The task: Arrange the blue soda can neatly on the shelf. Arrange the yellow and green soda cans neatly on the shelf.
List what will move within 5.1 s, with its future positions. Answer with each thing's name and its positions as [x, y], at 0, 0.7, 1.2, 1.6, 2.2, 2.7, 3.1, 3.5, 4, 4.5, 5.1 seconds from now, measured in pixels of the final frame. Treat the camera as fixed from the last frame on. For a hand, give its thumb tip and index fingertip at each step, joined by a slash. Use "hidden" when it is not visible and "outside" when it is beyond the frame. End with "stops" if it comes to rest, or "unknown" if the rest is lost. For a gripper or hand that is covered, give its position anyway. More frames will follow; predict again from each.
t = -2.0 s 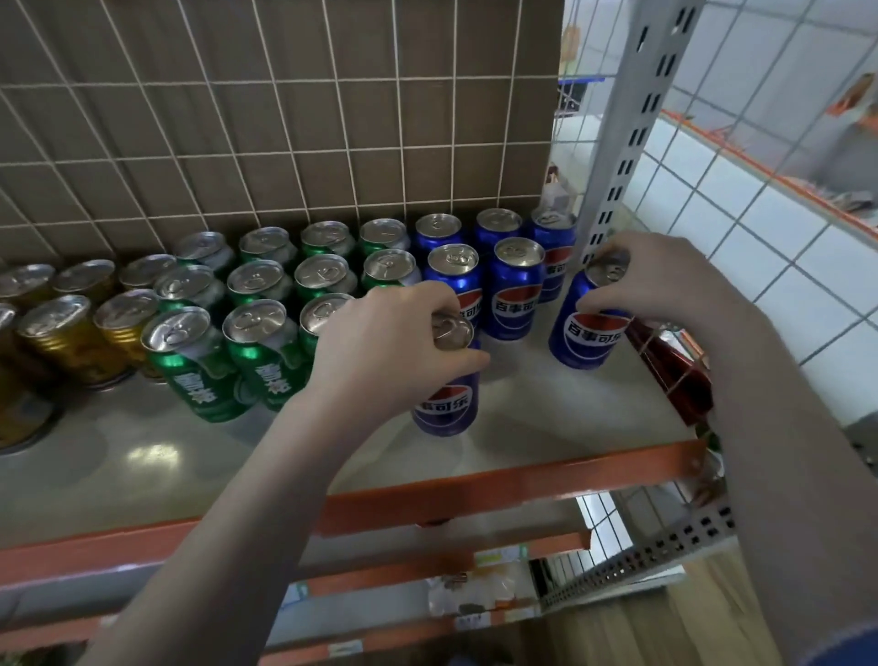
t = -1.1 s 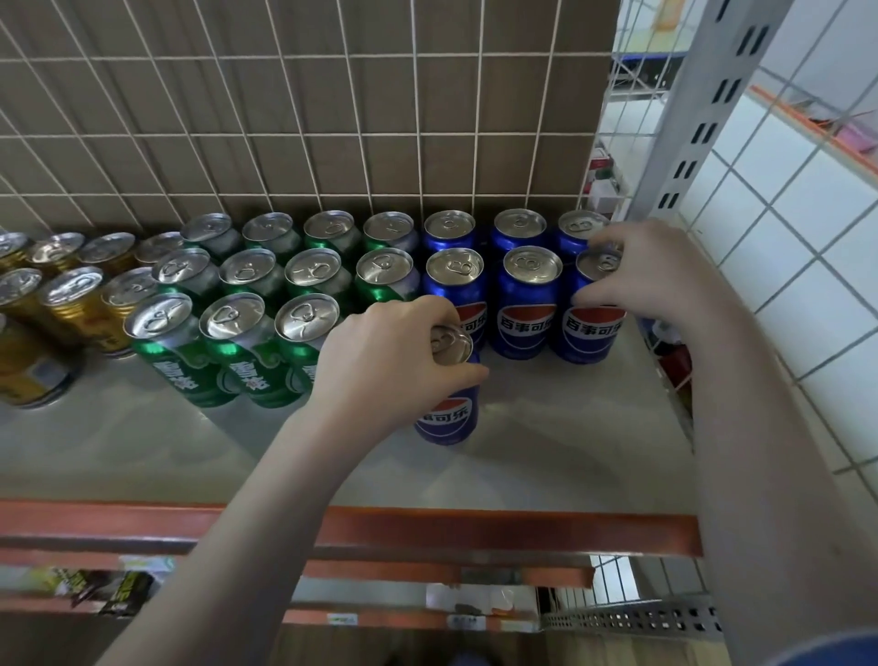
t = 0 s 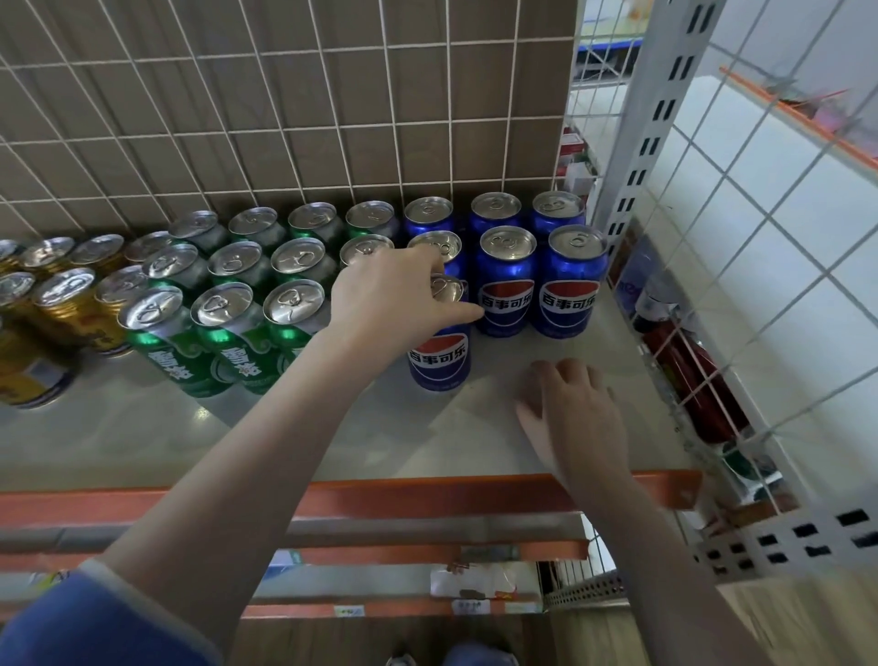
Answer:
left hand: [484, 300]/[439, 263] [453, 337]/[442, 262] [281, 449]/[225, 396] outside outside outside outside outside outside outside outside
right hand: [525, 413]/[540, 387] [524, 423]/[543, 404] [423, 482]/[442, 447] [118, 600]/[137, 546] outside outside outside outside outside outside outside

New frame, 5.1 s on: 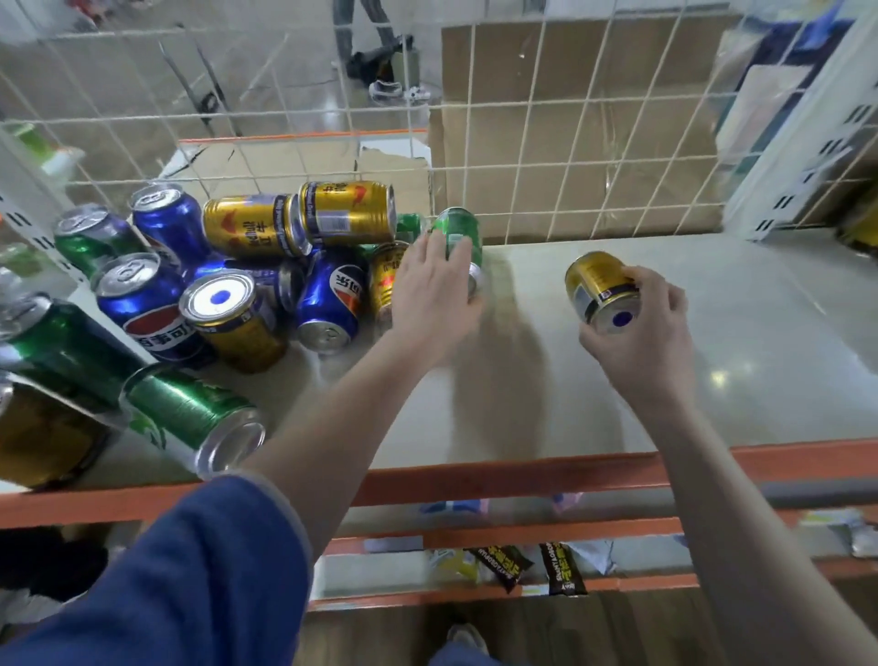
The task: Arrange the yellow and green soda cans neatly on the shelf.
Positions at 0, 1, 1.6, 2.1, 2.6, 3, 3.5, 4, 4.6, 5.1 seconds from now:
gold Red Bull can: [602, 291] [661, 316] [653, 323] [807, 404] outside outside outside outside outside outside
green Sprite can: [461, 247] [498, 297] [507, 297] [600, 315] outside outside outside outside stops
left hand: [478, 288]/[462, 238] [532, 272]/[517, 244] [537, 311]/[540, 241] [664, 332]/[664, 239] outside outside outside outside outside outside
right hand: [586, 326]/[625, 270] [663, 301]/[680, 249] [640, 308]/[663, 267] [815, 371]/[859, 309] outside outside outside outside outside outside

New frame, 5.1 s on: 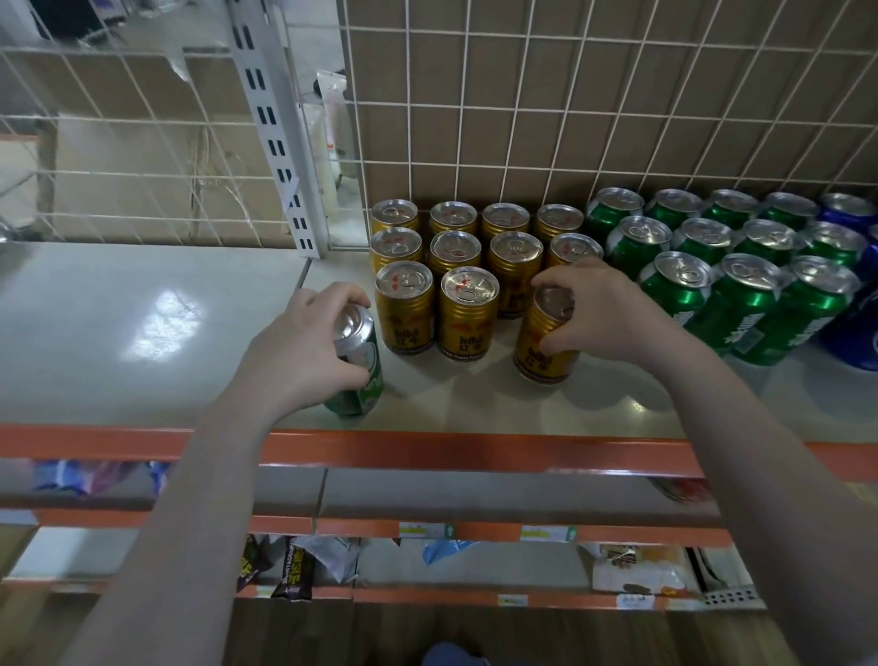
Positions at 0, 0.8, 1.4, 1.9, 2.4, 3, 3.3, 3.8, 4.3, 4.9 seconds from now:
gold Red Bull can: [547, 335] [531, 319] [526, 315] [530, 307] stops
green Sprite can: [354, 363] [353, 363] [354, 363] [355, 376] [515, 377] [682, 381] [665, 378] [617, 369] [687, 365] [666, 380]
left hand: [364, 371]/[369, 302] [363, 373]/[366, 303] [366, 372]/[368, 300] [371, 390]/[372, 312] [555, 398]/[549, 302] [730, 391]/[725, 309] [716, 390]/[670, 299] [672, 429]/[615, 368] [728, 411]/[679, 330] [685, 391]/[720, 314]
right hand: [538, 344]/[528, 275] [521, 304]/[536, 299] [516, 298]/[509, 265] [548, 417]/[575, 380] [718, 441]/[744, 407] [847, 418]/[849, 378] [807, 404]/[802, 363] [769, 406]/[767, 367] [757, 410]/[754, 388] [756, 414]/[752, 397]

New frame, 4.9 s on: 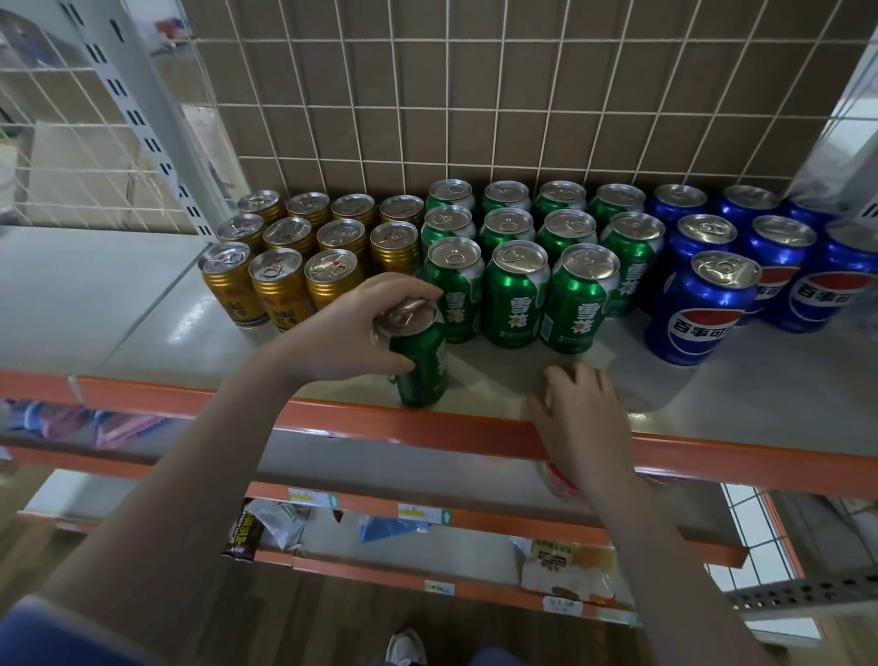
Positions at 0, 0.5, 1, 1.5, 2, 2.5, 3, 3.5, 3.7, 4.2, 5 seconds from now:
green Sprite can: [416, 353] [429, 348] [431, 345] [443, 339] [448, 330] stops
left hand: [414, 362]/[442, 291] [427, 350]/[460, 288] [439, 350]/[459, 278] [443, 341]/[473, 279] [384, 354]/[372, 302] [80, 469]/[51, 423] outside outside outside outside outside
right hand: [536, 397]/[548, 383] [540, 398]/[550, 392] [541, 395]/[550, 389] [541, 398]/[552, 392] [520, 413]/[535, 386] [258, 477]/[279, 428] outside outside outside outside outside

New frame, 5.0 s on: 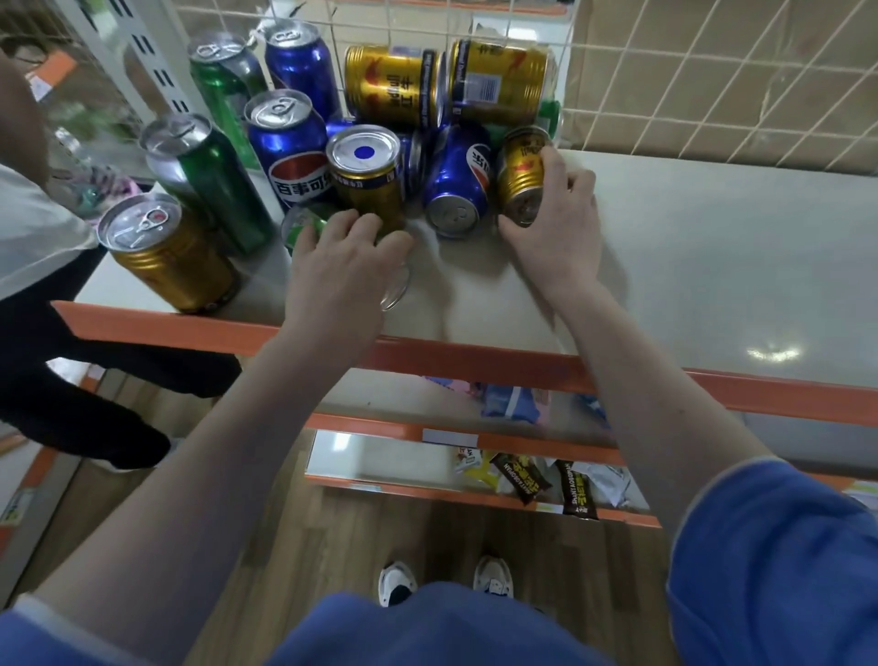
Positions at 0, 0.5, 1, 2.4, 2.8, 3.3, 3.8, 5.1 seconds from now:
gold Red Bull can: [521, 176] [573, 220] [615, 230] outside outside outside outside outside
green Sprite can: [336, 251] [413, 264] [470, 254] [829, 348] outside outside outside outside
left hand: [372, 291]/[397, 237] [448, 304]/[445, 213] [514, 255]/[470, 189] outside outside outside outside outside
right hand: [503, 213]/[550, 142] [558, 260]/[604, 194] [605, 255]/[651, 201] outside outside outside outside outside

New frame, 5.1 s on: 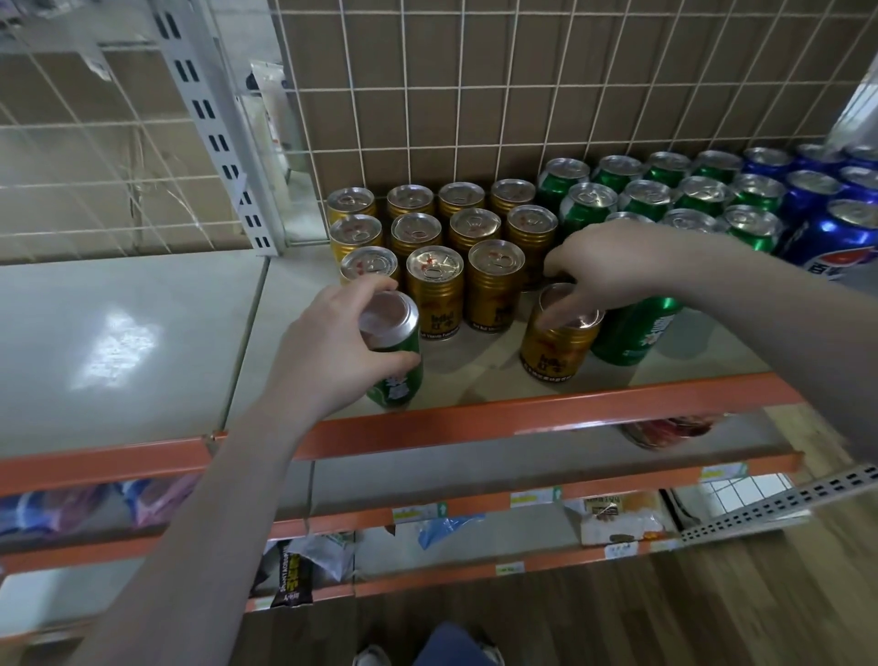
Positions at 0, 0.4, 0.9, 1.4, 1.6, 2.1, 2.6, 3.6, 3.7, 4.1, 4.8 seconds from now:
gold Red Bull can: [560, 334] [555, 317] [549, 286] [547, 285] [547, 286] [550, 279] stops
green Sprite can: [392, 349] [391, 349] [392, 349] [391, 349] [391, 349] [387, 348] [529, 348] [784, 291] [790, 286] [783, 301] [767, 331]
left hand: [421, 354]/[398, 275] [421, 357]/[398, 277] [421, 357]/[398, 275] [420, 355]/[397, 275] [419, 355]/[398, 273] [419, 361]/[373, 278] [568, 368]/[526, 261] [808, 308]/[776, 228] [813, 305]/[780, 223] [810, 336]/[758, 273] [757, 372]/[748, 293]
right hand: [531, 324]/[568, 294] [570, 318]/[537, 271] [568, 271]/[553, 249] [562, 280]/[535, 248] [553, 265]/[540, 245] [557, 399]/[571, 367] [688, 401]/[713, 368] [829, 352]/[838, 323] [825, 345]/[832, 315] [816, 332]/[809, 303] [821, 329]/[812, 310]

